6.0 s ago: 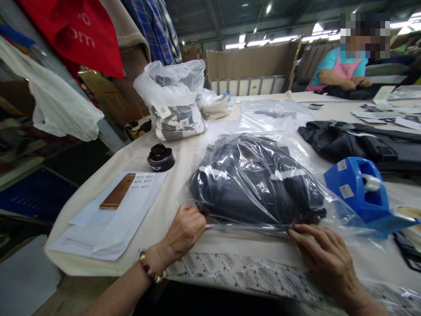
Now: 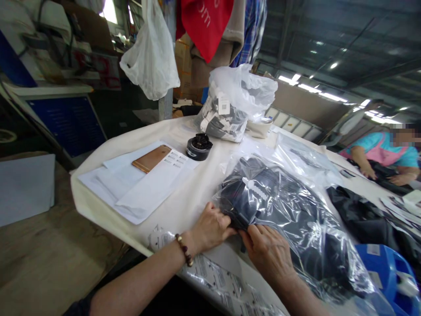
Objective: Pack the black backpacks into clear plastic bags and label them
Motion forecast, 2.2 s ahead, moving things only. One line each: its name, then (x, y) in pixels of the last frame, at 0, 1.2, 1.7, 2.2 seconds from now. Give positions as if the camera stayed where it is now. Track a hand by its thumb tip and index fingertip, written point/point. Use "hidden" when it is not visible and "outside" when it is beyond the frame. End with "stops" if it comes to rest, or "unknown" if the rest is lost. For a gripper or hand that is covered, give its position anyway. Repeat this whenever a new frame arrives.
black backpack in clear plastic bag: (286, 224) (280, 216) (282, 217) (274, 217)
left hand: (233, 235)/(223, 231) (226, 225)/(220, 230) unknown
right hand: (245, 229)/(248, 241) (258, 228)/(263, 228) (331, 253)/(337, 239) (314, 250)/(318, 238)

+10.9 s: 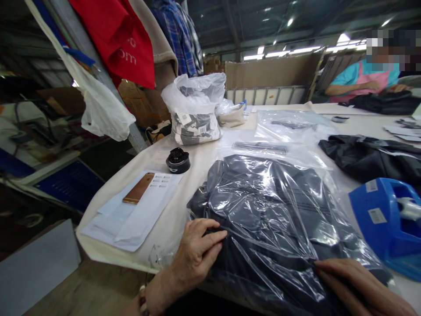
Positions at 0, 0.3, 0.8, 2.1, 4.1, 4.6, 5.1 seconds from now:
left hand: (218, 242)/(228, 234) (224, 235)/(222, 232) (222, 235)/(218, 227) (222, 252)/(228, 236) (210, 256)/(230, 243) (185, 255)/(202, 234) (192, 243)/(208, 227)

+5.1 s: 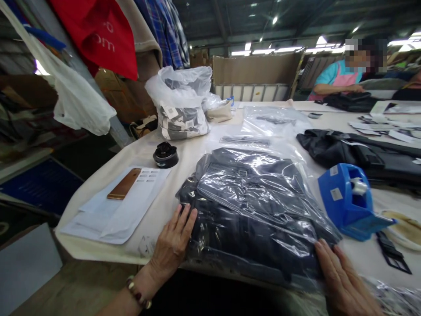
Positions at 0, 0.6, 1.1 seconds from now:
black backpack in clear plastic bag: (250, 211) (255, 192) (255, 192)
left hand: (180, 229)/(195, 213) (185, 215)/(202, 200) (214, 208)/(214, 179)
right hand: (339, 280)/(320, 248) (344, 258)/(327, 231) (302, 229)/(306, 196)

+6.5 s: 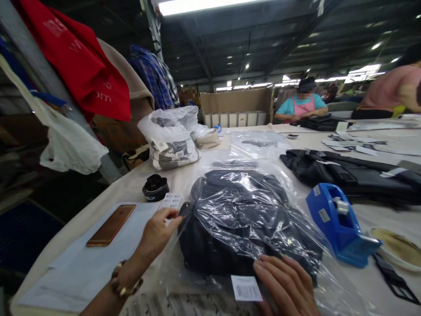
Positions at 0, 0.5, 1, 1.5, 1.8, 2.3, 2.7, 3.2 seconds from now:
small white barcode label: (246, 288) (250, 302) (242, 261) (241, 177) (239, 182) (239, 186) stops
left hand: (182, 219)/(179, 216) (253, 282)/(241, 287) (239, 249)/(232, 260) (241, 173)/(239, 176) (241, 179)/(239, 181) (240, 182)/(238, 185) stops

